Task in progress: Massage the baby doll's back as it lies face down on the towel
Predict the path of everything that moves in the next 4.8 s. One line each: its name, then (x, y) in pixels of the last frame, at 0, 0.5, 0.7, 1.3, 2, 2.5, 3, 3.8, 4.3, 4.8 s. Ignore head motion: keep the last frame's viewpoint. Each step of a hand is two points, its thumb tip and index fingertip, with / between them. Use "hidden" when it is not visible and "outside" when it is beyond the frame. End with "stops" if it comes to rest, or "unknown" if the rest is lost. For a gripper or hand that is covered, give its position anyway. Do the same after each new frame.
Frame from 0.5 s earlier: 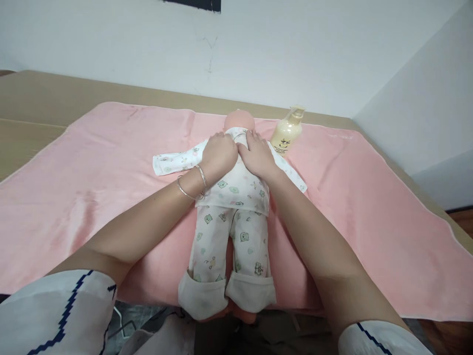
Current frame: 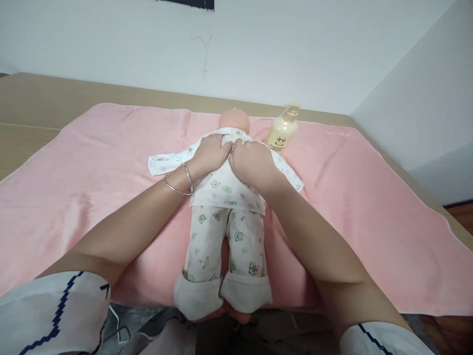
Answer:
right hand: (236, 150)/(240, 153) (237, 146)/(240, 150) (236, 151)/(235, 158) (237, 143)/(241, 146) (235, 148)/(232, 134) (234, 148)/(230, 134) (237, 146)/(242, 139) (235, 149)/(237, 143) (235, 145)/(234, 146) (236, 155)/(238, 158)

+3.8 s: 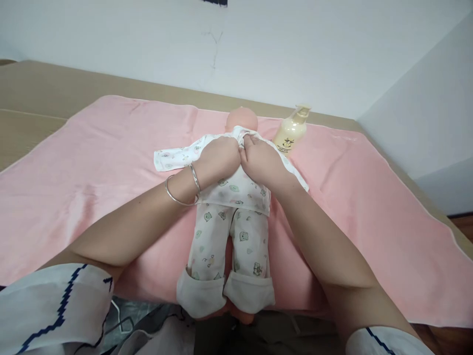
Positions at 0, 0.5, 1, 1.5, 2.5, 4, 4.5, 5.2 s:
right hand: (241, 148)/(244, 142) (242, 144)/(241, 145) (242, 154)/(244, 157) (240, 145)/(242, 131) (240, 146)/(242, 130) (242, 145)/(246, 136) (240, 152)/(242, 152) (244, 148)/(246, 150)

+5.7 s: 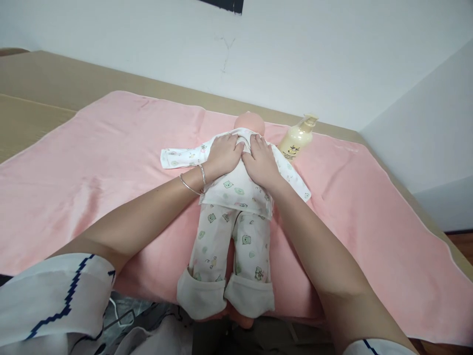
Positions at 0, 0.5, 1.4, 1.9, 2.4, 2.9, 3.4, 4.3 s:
right hand: (245, 151)/(249, 135) (243, 145)/(246, 132) (246, 154)/(237, 133) (246, 152)/(243, 137) (245, 155)/(241, 141) (243, 154)/(237, 148) (321, 116)/(313, 98) (313, 100)/(297, 118)

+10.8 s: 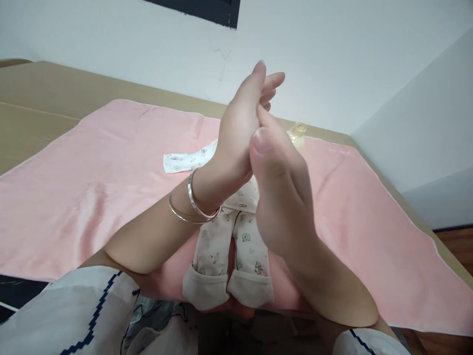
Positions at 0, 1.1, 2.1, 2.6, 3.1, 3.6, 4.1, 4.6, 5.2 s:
left hand: (244, 66)/(284, 73) (234, 143)/(241, 146) (232, 146)/(237, 141) (231, 146)/(235, 140) (233, 146)/(237, 143) (244, 159)/(247, 154) (239, 150)/(240, 151) (237, 146)/(239, 151) (238, 147)/(239, 146)
right hand: (253, 124)/(233, 74) (241, 153)/(233, 140) (243, 151)/(248, 138) (242, 157)/(232, 146) (236, 163)/(234, 146) (248, 150)/(247, 140) (246, 154)/(242, 143) (242, 163)/(244, 150) (244, 152)/(248, 139)

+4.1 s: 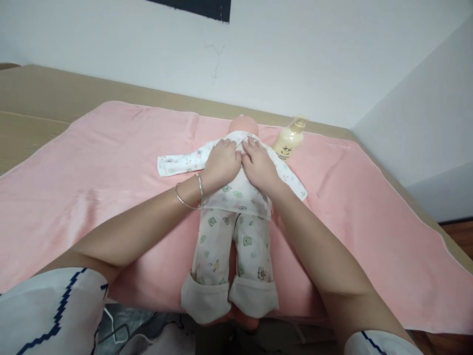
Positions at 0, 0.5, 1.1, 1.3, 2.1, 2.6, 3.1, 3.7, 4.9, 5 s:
right hand: (244, 153)/(240, 142) (241, 164)/(242, 149) (242, 152)/(245, 138) (242, 153)/(247, 138) (248, 152)/(245, 156) (244, 152)/(244, 148) (243, 153)/(245, 138) (242, 154)/(245, 138) (245, 155)/(245, 158) (245, 154)/(244, 158)

